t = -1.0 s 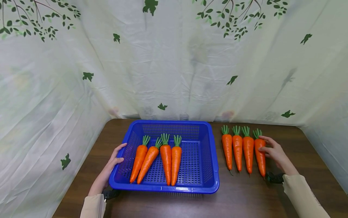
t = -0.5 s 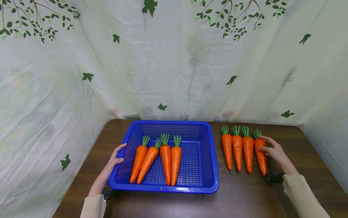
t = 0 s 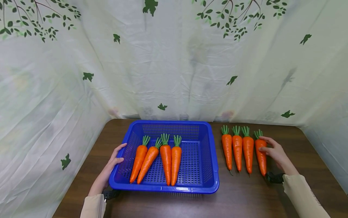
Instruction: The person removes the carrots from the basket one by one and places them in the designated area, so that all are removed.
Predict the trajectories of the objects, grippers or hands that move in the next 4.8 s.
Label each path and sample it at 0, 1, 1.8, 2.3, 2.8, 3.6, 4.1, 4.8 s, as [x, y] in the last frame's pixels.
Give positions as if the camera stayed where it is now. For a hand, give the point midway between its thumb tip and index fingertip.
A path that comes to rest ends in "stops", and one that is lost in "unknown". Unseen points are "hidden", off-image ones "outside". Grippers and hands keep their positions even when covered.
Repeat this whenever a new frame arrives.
right hand: [254, 143] [253, 141] [252, 141] [253, 139] [251, 135] [238, 133] [229, 134] [213, 134]

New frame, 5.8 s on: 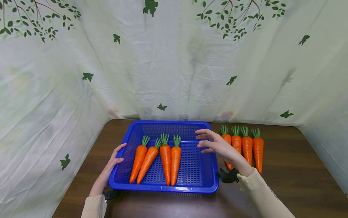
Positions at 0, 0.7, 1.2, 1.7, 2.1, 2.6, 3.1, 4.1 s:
right hand: [192, 137] [184, 138] [180, 140] [175, 144] [173, 146] [172, 147] [170, 147] [167, 154]

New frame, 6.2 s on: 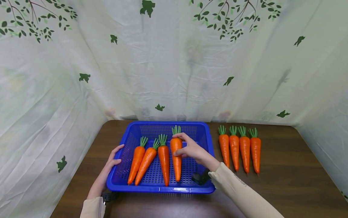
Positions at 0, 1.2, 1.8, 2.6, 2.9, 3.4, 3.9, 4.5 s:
orange carrot with green top: [177, 156] [188, 154] [194, 155] [205, 157] [208, 157] [215, 158] [220, 159] [225, 162]
right hand: [168, 145] [180, 142] [187, 143] [198, 144] [200, 145] [207, 145] [214, 145] [218, 148]

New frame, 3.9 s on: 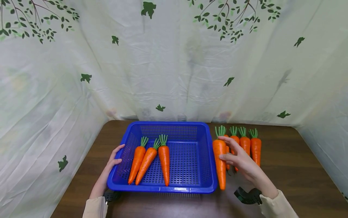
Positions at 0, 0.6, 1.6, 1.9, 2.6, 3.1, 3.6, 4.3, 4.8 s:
orange carrot with green top: [220, 159] [225, 162] [230, 167] [231, 171] [233, 179] [234, 185] [234, 191] [235, 196] [235, 198]
right hand: [214, 145] [218, 148] [223, 154] [224, 157] [225, 164] [226, 170] [226, 176] [226, 182] [225, 185]

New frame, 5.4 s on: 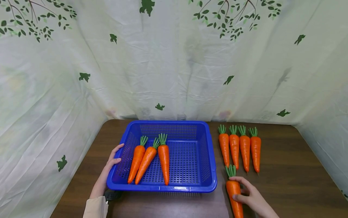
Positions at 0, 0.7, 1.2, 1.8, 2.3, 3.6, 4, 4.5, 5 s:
right hand: [226, 187] [225, 186] [226, 187] [226, 186] [226, 186] [230, 174] [227, 167] [218, 160] [212, 156]

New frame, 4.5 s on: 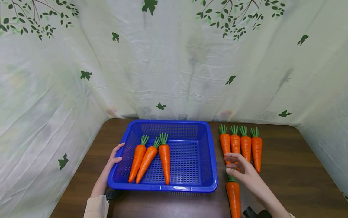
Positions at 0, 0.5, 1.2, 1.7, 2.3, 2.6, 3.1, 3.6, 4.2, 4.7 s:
right hand: [220, 161] [214, 157] [203, 152] [195, 149] [185, 147] [182, 146] [179, 143] [175, 140] [172, 138] [169, 139]

